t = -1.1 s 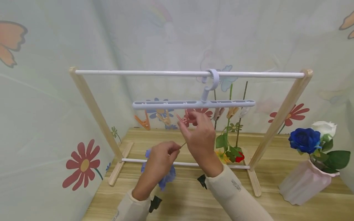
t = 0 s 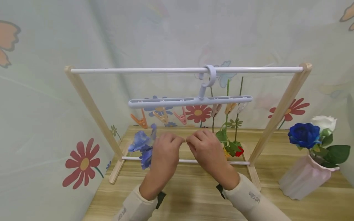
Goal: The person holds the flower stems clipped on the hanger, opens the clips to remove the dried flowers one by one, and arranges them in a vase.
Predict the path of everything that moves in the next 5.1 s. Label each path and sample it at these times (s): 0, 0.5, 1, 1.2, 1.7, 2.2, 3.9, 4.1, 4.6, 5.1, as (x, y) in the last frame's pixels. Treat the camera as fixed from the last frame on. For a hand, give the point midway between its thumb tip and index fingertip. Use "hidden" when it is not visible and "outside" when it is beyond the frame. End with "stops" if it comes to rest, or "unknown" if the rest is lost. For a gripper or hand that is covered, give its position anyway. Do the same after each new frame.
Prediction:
blue iris flower: (144, 146) (147, 145) (162, 137) (171, 136) (195, 132) (228, 125) (340, 127) (331, 131) (335, 161) (335, 161)
pale peach rose: (213, 126) (213, 126) (213, 126) (213, 126) (213, 126) (213, 126) (204, 152) (204, 152) (204, 154) (206, 156)
left hand: (178, 141) (181, 142) (188, 153) (188, 152) (198, 139) (207, 131) stops
right hand: (184, 141) (188, 140) (202, 140) (211, 139) (233, 141) (257, 144) outside (353, 139) (305, 131) (255, 120)

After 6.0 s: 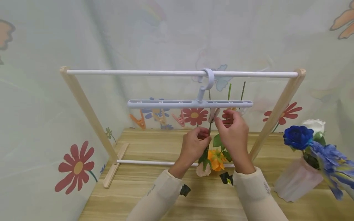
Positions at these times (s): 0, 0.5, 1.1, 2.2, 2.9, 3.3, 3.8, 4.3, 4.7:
pale peach rose: (204, 162) (204, 164) (204, 164) (187, 171) (186, 150) (147, 165) (149, 156) (153, 152) (157, 150)
left hand: (206, 134) (207, 134) (207, 135) (195, 143) (181, 151) (175, 152) (179, 149) (184, 147) (188, 152)
right hand: (215, 114) (210, 112) (210, 113) (209, 113) (210, 112) (211, 113) (212, 113) (197, 139) (194, 154)

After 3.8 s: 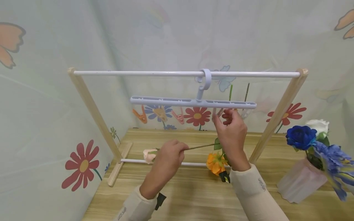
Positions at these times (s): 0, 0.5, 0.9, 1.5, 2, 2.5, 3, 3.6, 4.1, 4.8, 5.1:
pale peach rose: (152, 155) (156, 151) (160, 149) (163, 152) (175, 142) (203, 127) (249, 113) (324, 103) (351, 99) (353, 109) (327, 148)
left hand: (181, 149) (187, 147) (190, 152) (195, 156) (203, 164) (207, 161) (213, 145) (219, 133) (224, 131) (225, 134) (226, 134)
right hand: (215, 113) (200, 139) (196, 153) (200, 157) (207, 155) (226, 149) (257, 143) (311, 139) (346, 132) (336, 146) (335, 147)

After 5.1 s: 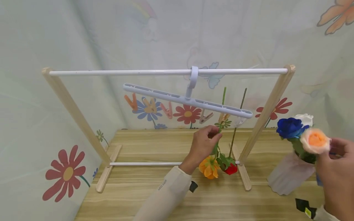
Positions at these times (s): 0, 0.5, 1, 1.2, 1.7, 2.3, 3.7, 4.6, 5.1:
orange rose: (210, 164) (209, 164) (212, 167) (213, 169) (215, 172) (216, 176) (215, 177) (209, 179) (196, 182)
left hand: (217, 132) (217, 133) (219, 133) (220, 134) (220, 134) (221, 134) (220, 134) (213, 137) (206, 144)

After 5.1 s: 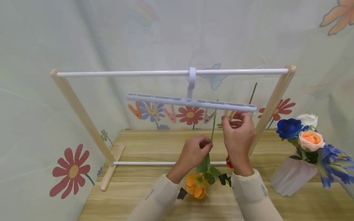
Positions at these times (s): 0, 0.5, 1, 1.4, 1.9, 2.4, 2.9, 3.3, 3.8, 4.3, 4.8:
orange rose: (197, 181) (189, 185) (183, 189) (178, 187) (156, 170) (150, 163) (151, 155) (153, 151) (166, 141) (211, 117) (291, 94)
light blue clip hanger: (191, 103) (192, 102) (188, 101) (183, 103) stops
left hand: (208, 144) (204, 150) (201, 155) (199, 154) (196, 151) (196, 149) (199, 152) (200, 151) (211, 156) (214, 155) (215, 144)
right hand: (225, 115) (226, 114) (226, 113) (230, 114) (230, 124) (206, 142) (203, 152) (204, 153) (214, 151) (239, 146) (279, 140)

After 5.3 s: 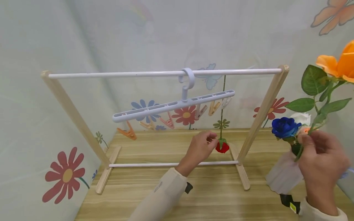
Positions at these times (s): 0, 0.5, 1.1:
orange rose: (335, 77) (344, 89) (343, 92)
left hand: (213, 137) (215, 128) (219, 122)
right hand: (301, 131) (312, 129) (311, 136)

